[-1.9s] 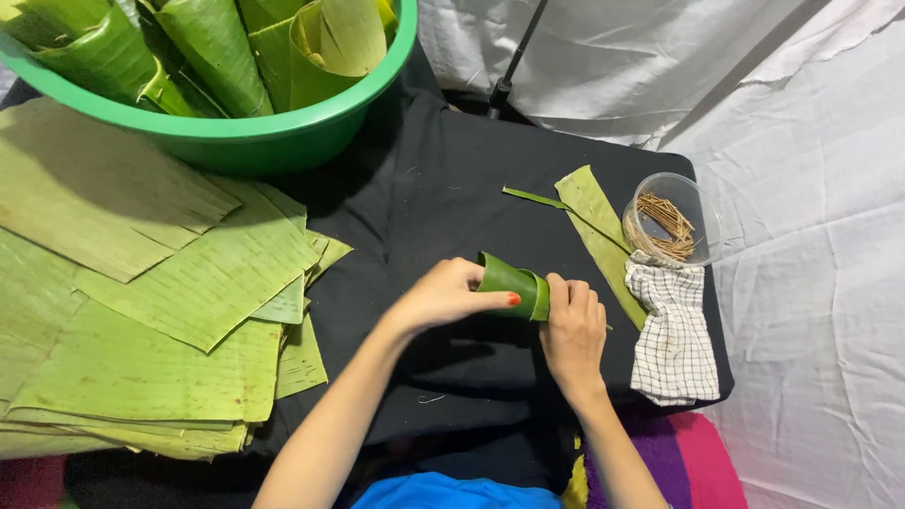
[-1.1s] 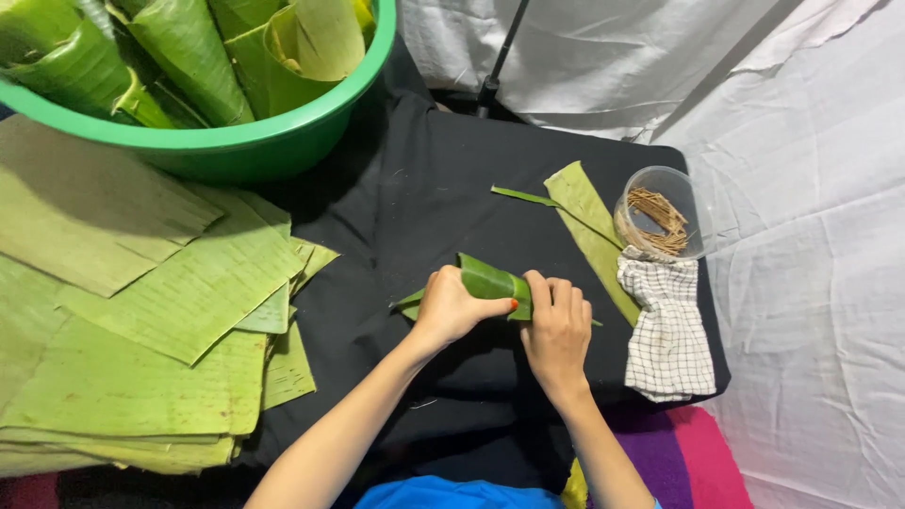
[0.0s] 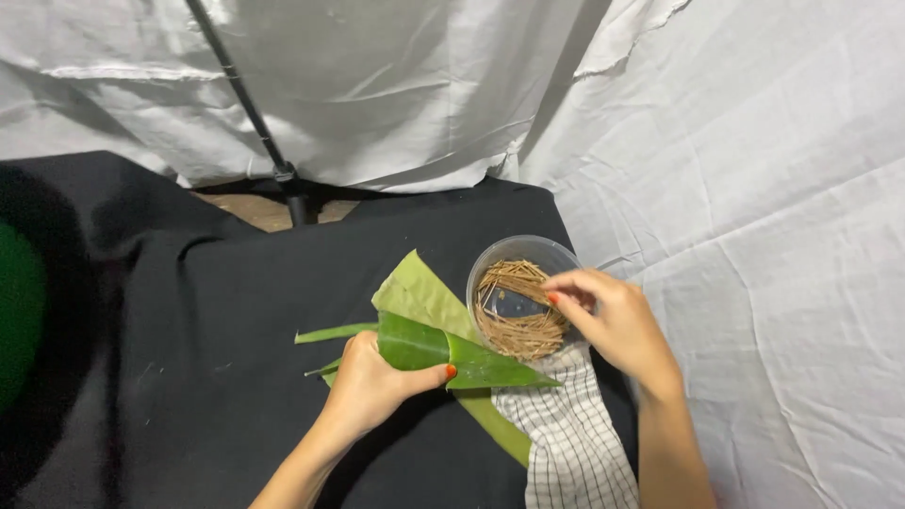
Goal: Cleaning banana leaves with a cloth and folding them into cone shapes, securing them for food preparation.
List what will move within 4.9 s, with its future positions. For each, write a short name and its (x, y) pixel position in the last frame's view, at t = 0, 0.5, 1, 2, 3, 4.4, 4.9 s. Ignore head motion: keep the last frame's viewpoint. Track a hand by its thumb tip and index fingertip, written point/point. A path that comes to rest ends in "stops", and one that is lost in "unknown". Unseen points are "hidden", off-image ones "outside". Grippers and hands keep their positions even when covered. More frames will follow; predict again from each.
banana leaf cone: (441, 355) (462, 335) (461, 334) (360, 409) (254, 502) (263, 487) (271, 488)
small wooden toothpick: hidden hidden (515, 284) (446, 410) outside (313, 482) (321, 474)
left hand: (442, 377)/(435, 370) (463, 358)/(459, 343) (461, 359)/(455, 346) (376, 448)/(358, 404) outside/(276, 483) outside/(282, 490) outside
right hand: (554, 306)/(544, 292) (544, 285)/(538, 275) (540, 286)/(537, 283) (460, 410)/(468, 396) outside (323, 473)/(328, 457) (325, 458)/(327, 447)

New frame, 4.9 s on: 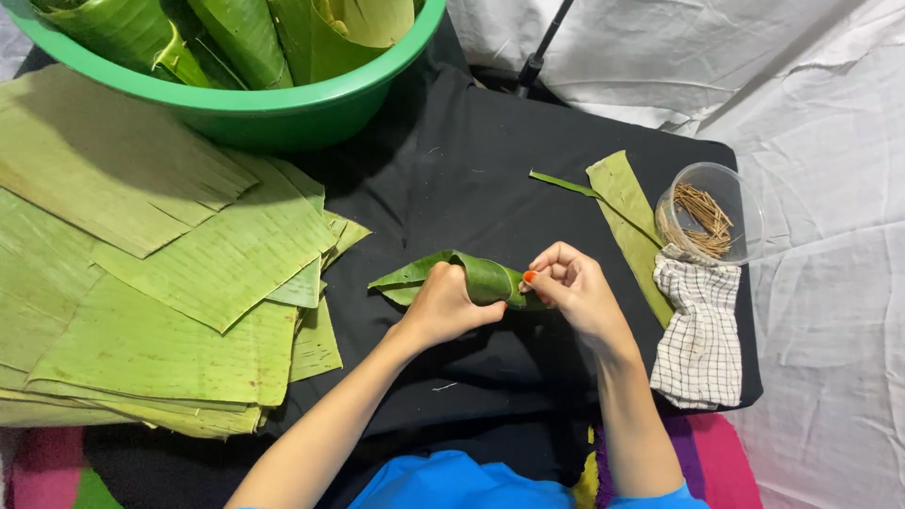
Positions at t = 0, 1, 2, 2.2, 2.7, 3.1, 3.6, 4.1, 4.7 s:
banana leaf cone: (486, 280) (499, 263) (520, 270) (518, 271) (510, 258) (514, 255) (523, 255) (524, 245) (522, 273)
small wooden toothpick: (519, 287) (506, 291) hidden hidden hidden hidden hidden hidden (556, 290)
left hand: (520, 307)/(479, 303) (503, 295)/(491, 264) (463, 236)/(457, 224) (464, 239)/(449, 222) (468, 247)/(461, 236) (477, 251)/(463, 235) (482, 260)/(470, 223) (477, 258)/(470, 238) (479, 271)/(469, 234)
right hand: (527, 276)/(531, 269) (576, 283)/(564, 270) (620, 293)/(605, 284) (618, 296)/(603, 284) (602, 301)/(596, 295) (591, 302)/(592, 302) (607, 294)/(610, 286) (600, 299)/(615, 303) (596, 300)/(622, 317)

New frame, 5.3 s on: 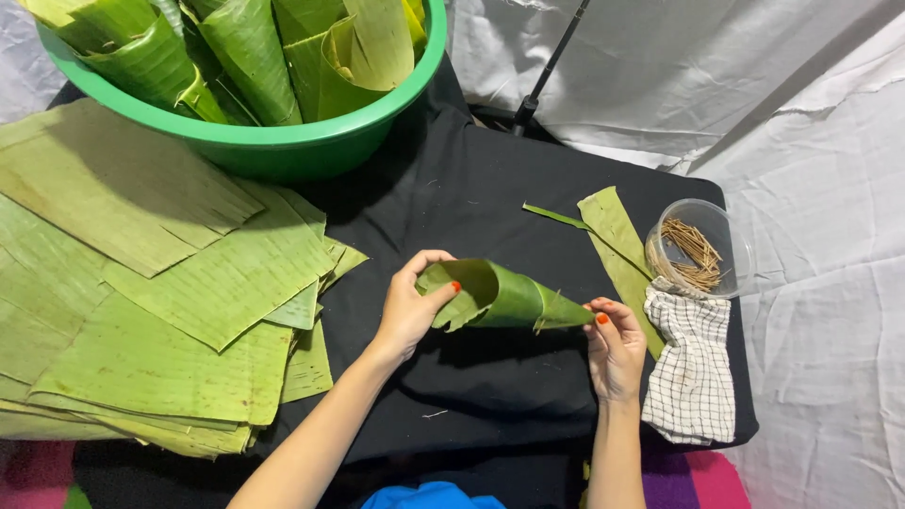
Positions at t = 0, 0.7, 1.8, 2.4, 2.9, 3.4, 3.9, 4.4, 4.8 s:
banana leaf cone: (506, 297) (498, 273) (519, 303) (504, 300) (504, 283) (496, 281) (459, 248) (409, 247) (314, 202)
small wooden toothpick: (540, 320) (536, 280) hidden hidden hidden hidden hidden (442, 301) hidden
left hand: (457, 288)/(454, 261) (443, 256)/(440, 238) (487, 308)/(470, 278) (471, 281)/(454, 269) (492, 338)/(474, 245) (478, 300)/(465, 240) (449, 276)/(421, 228) (410, 338)/(357, 252) (336, 287)/(274, 225)
right hand: (599, 316)/(604, 308) (587, 316)/(593, 308) (617, 309)/(608, 310) (591, 318)/(592, 309) (603, 314)/(599, 320) (582, 320)/(580, 322) (532, 336)/(516, 317) (462, 341)/(448, 324) (383, 296)/(370, 261)

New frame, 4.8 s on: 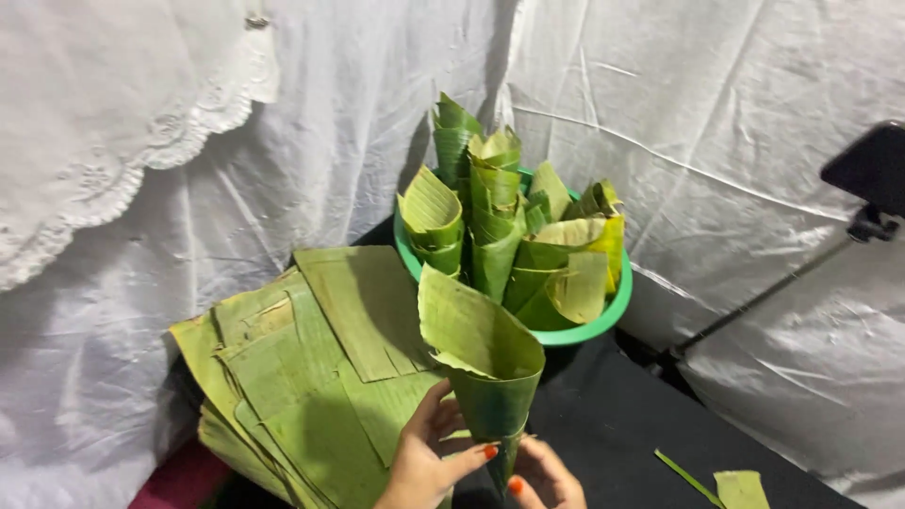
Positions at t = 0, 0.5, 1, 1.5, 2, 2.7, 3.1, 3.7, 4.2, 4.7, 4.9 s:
banana leaf cone: (491, 375) (447, 204) (424, 133) (413, 173) (419, 175) (422, 184) stops
green plastic basin: (516, 269) (516, 269) (516, 269) (516, 269) (516, 269) (511, 274) (524, 266) (525, 277) (526, 253) stops
left hand: (490, 459)/(461, 384) (447, 286)/(431, 230) (430, 200)/(408, 161) (421, 226)/(392, 198) (433, 224)/(398, 192) (424, 241)/(398, 230) (430, 237)/(415, 240) (419, 237)/(410, 238) (360, 309)/(340, 283) (332, 386)/(309, 361) (345, 407)/(327, 378)
right hand: (512, 481)/(510, 441) (461, 303)/(479, 254) (434, 215)/(442, 196) (422, 252)/(463, 201) (406, 245)/(452, 187) (539, 289)/(572, 261) (609, 312)/(648, 286) (587, 336)/(627, 309) (600, 317)/(620, 303) (462, 426)/(456, 414) (430, 454)/(429, 432)

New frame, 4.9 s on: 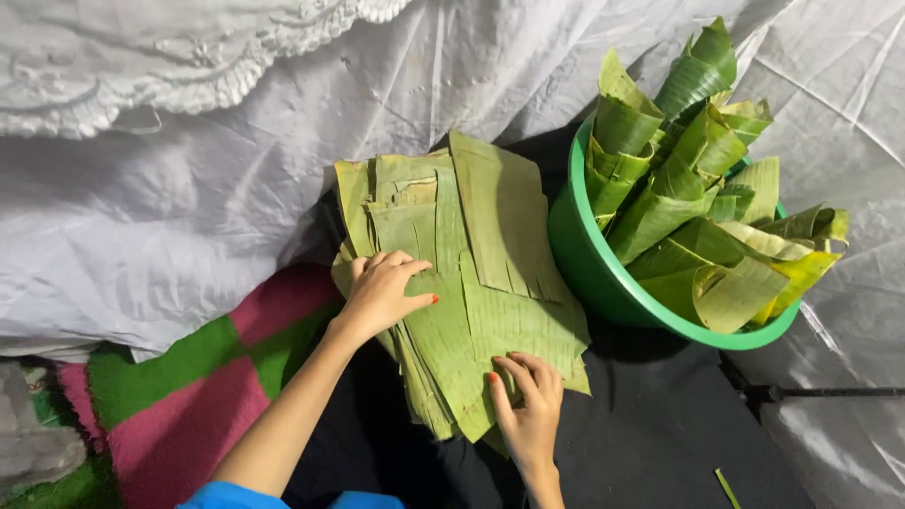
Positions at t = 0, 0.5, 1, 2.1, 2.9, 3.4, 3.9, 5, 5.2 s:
flat banana leaf piece: (452, 351) (441, 368) (420, 382) (425, 402) (425, 420) (429, 422) outside (502, 395) (564, 456)
left hand: (432, 298)/(426, 266) (426, 294)/(420, 275) (401, 306)/(414, 303) (429, 342)/(438, 336) (417, 363)/(418, 346) (416, 379)/(420, 357) (386, 444)/(393, 438) (455, 313)/(444, 317) (510, 367)/(507, 354)
right hand: (492, 377)/(499, 359) (437, 460)/(472, 376) (498, 441)/(478, 379) (498, 440)/(471, 386) (569, 390)/(585, 376) (540, 428)/(567, 391) outside (574, 413)/(553, 416) (617, 487)/(591, 494)

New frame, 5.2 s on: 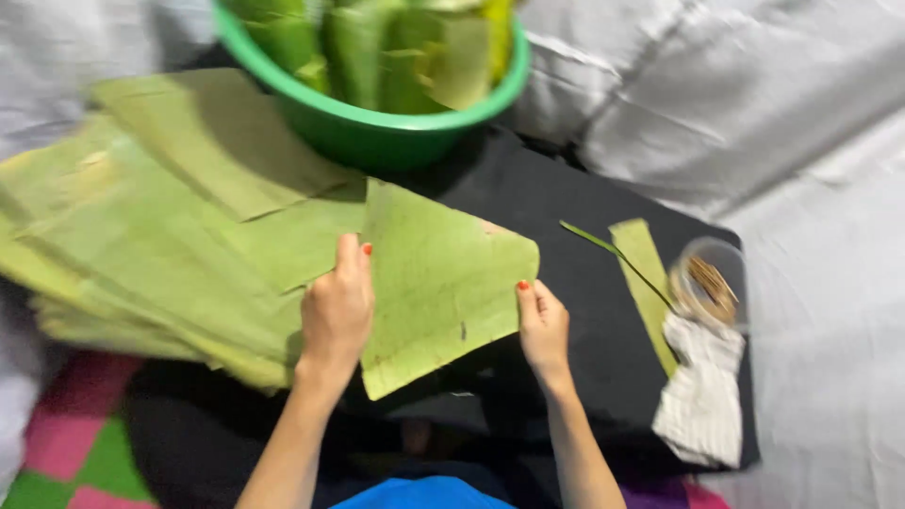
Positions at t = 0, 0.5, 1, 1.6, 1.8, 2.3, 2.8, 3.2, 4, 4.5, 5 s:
flat banana leaf piece: (438, 283) (595, 343) (588, 340) (582, 346) stops
white checkered cloth: (701, 392) (701, 392) (701, 392) (754, 411) (743, 390) (617, 333) (607, 334) (645, 369) (604, 310) (604, 319) (618, 330)
left hand: (368, 255)/(362, 247) (536, 301)/(527, 296) (540, 309)/(544, 274) (532, 306)/(538, 274) (535, 310)/(535, 274) (528, 309)/(536, 277) stops
right hand: (524, 284)/(511, 305) (653, 375)/(643, 408) (638, 379)/(658, 390) (760, 424)/(789, 409) (744, 427)/(767, 389) (545, 323)/(555, 296) (540, 322)/(547, 297) (578, 339)/(593, 318) (540, 301)/(545, 277) (540, 308)/(545, 285) (555, 312)/(567, 291)

